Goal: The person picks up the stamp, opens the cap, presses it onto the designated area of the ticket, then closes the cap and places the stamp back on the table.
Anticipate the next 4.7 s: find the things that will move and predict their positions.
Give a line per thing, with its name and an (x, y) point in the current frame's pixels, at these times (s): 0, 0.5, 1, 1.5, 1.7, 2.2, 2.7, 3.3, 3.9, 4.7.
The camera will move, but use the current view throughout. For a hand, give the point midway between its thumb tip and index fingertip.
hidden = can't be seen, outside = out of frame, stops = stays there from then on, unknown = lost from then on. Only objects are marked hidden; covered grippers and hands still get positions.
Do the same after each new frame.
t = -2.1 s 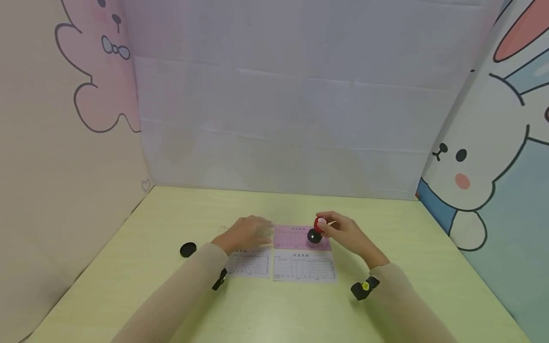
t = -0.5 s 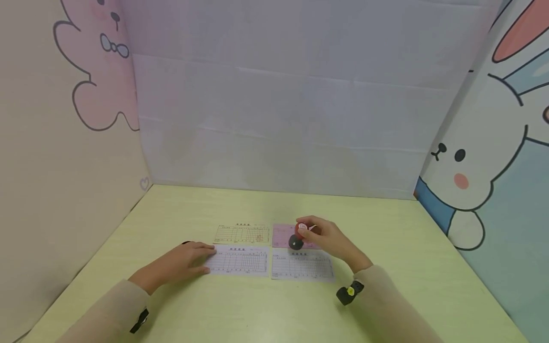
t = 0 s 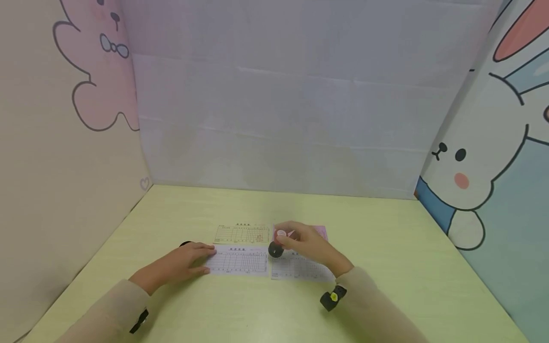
red and black stamp: (278, 243) (263, 252) (259, 257) stops
right hand: (274, 235) (257, 245) (252, 249) (250, 251) stops

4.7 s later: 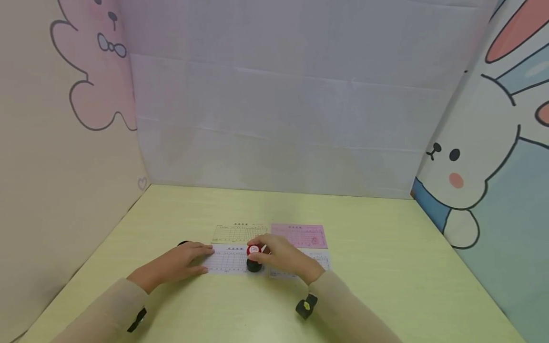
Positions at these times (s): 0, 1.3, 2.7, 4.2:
red and black stamp: (254, 258) (254, 258) (274, 246) (310, 247)
left hand: (210, 261) (209, 261) (209, 259) (267, 259)
right hand: (247, 252) (247, 251) (268, 240) (304, 241)

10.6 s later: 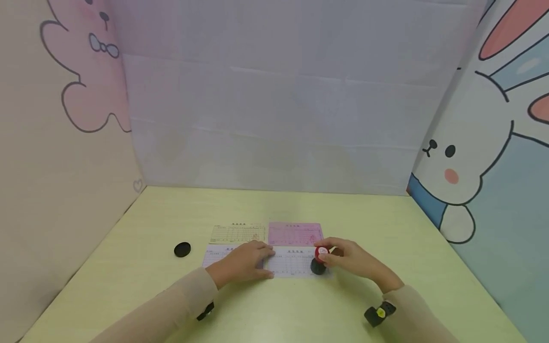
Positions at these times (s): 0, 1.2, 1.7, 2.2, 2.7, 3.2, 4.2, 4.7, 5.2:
red and black stamp: (320, 260) (325, 247) (323, 248) (323, 248) (324, 249) (324, 249) (322, 249) (321, 249) (316, 246)
round black stamp cap: (182, 250) (182, 250) (182, 250) (182, 250) (182, 250) (183, 249) (190, 243) (202, 239) (223, 238)
left hand: (272, 264) (263, 253) (235, 243) (206, 243) (189, 251) (183, 251) (190, 246) (204, 243) (224, 242)
right hand: (316, 252) (322, 242) stops

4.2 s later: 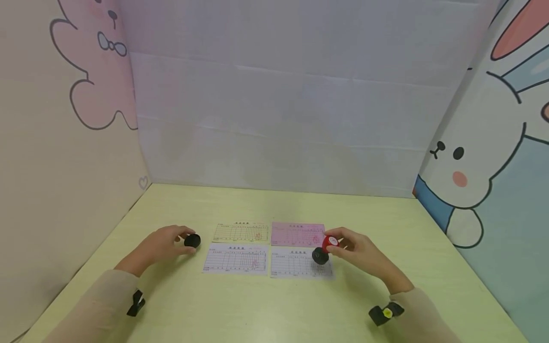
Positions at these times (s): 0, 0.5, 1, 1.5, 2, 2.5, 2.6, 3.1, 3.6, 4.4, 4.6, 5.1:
red and black stamp: (325, 250) (324, 250) (318, 247) (314, 247) (308, 243) (302, 242) (301, 242) (296, 243) (298, 243) (301, 242) (302, 240) (306, 238)
round black stamp cap: (192, 241) (205, 238) (225, 236) (243, 238) (261, 238) (272, 239) (273, 239) (280, 241) (284, 243) (287, 241) (288, 240) (292, 239)
left hand: (193, 244) (207, 241) (226, 240) (244, 240) (263, 241) (274, 242) (275, 242) (283, 245) (286, 244) (289, 243) stops
right hand: (324, 243) (324, 243) (323, 242) (321, 243) (317, 242) (310, 240) (309, 241) (306, 244) (308, 244) (310, 242) (310, 240) (315, 237)

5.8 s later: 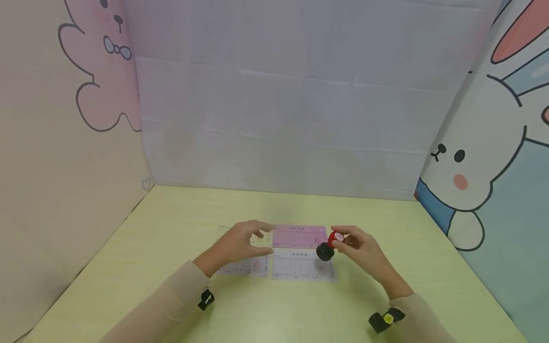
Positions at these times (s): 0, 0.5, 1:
red and black stamp: (330, 246) (346, 252) hidden
round black stamp cap: (323, 253) (341, 261) hidden
left hand: (273, 240) (256, 238) unknown
right hand: (331, 237) (344, 242) unknown

